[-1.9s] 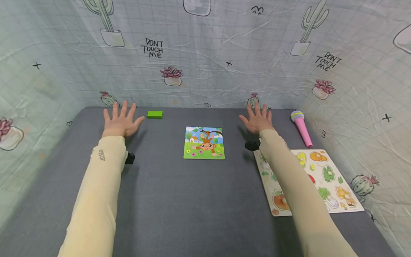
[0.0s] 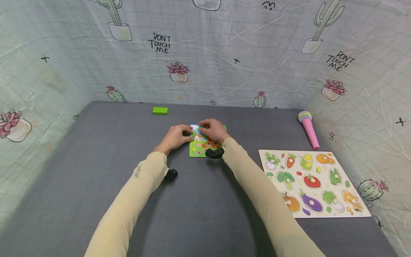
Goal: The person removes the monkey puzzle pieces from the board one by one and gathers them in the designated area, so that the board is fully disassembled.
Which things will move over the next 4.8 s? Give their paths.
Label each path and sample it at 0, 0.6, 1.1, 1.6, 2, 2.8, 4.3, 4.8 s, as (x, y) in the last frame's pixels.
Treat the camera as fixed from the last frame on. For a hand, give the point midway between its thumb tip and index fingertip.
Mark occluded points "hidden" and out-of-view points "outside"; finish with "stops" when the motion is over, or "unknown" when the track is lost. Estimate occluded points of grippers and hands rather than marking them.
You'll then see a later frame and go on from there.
jigsaw piece with sky and treetop: (198, 131) (198, 131) (198, 131) (198, 131) (197, 132) (229, 115) (234, 117) (235, 117)
right hand: (197, 127) (195, 129) (195, 129) (194, 131) (195, 131) (229, 113) (232, 117) (214, 125)

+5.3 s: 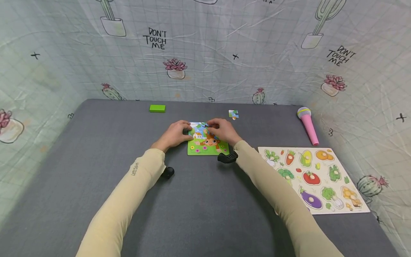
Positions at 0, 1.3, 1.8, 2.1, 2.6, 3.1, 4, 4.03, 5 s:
jigsaw piece with monkey tail: (207, 128) (207, 128) (207, 128) (206, 128) (206, 128) (206, 128) (231, 117) (232, 116) (247, 114)
right hand: (206, 127) (200, 130) (204, 127) (204, 129) (203, 129) (203, 127) (230, 116) (231, 115) (247, 114)

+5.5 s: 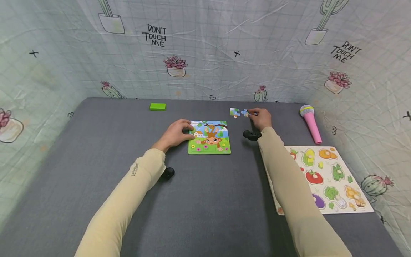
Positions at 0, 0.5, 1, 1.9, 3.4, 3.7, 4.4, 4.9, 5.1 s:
jigsaw piece with dark branch: (220, 128) (220, 128) (220, 128) (220, 128) (220, 128) (218, 128) (217, 128) (221, 125) (232, 119)
right hand: (249, 113) (249, 112) (225, 118) (217, 127) (213, 132) (213, 133) (211, 131) (218, 125) (230, 119)

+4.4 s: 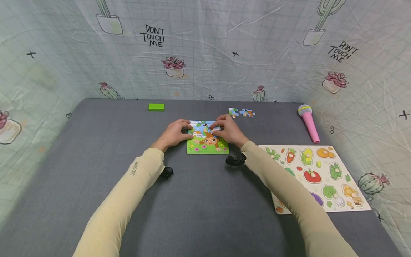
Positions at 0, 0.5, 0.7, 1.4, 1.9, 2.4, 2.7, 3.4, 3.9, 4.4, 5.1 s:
jigsaw piece with dark branch: (216, 128) (220, 125) (231, 119) (268, 114) (265, 113) stops
right hand: (210, 131) (217, 126) (229, 119) (270, 113) (267, 113) (265, 114) (265, 115) (256, 110) (209, 124) (196, 133) (194, 136)

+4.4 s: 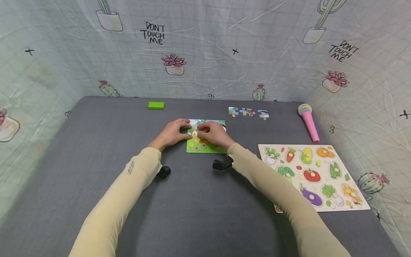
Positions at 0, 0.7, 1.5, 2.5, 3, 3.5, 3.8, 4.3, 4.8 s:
jigsaw piece with white house: (196, 134) (196, 134) (196, 132) (200, 132) (218, 120) (234, 116) (239, 117) (236, 120) (235, 119)
right hand: (195, 131) (193, 134) (193, 133) (199, 129) (217, 119) (233, 115) (237, 116) (236, 119) (236, 119)

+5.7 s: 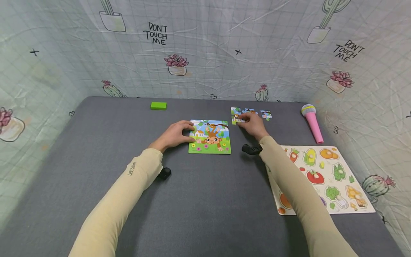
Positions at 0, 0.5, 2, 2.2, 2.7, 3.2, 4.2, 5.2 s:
right hand: (237, 121) (215, 126) (204, 135) stops

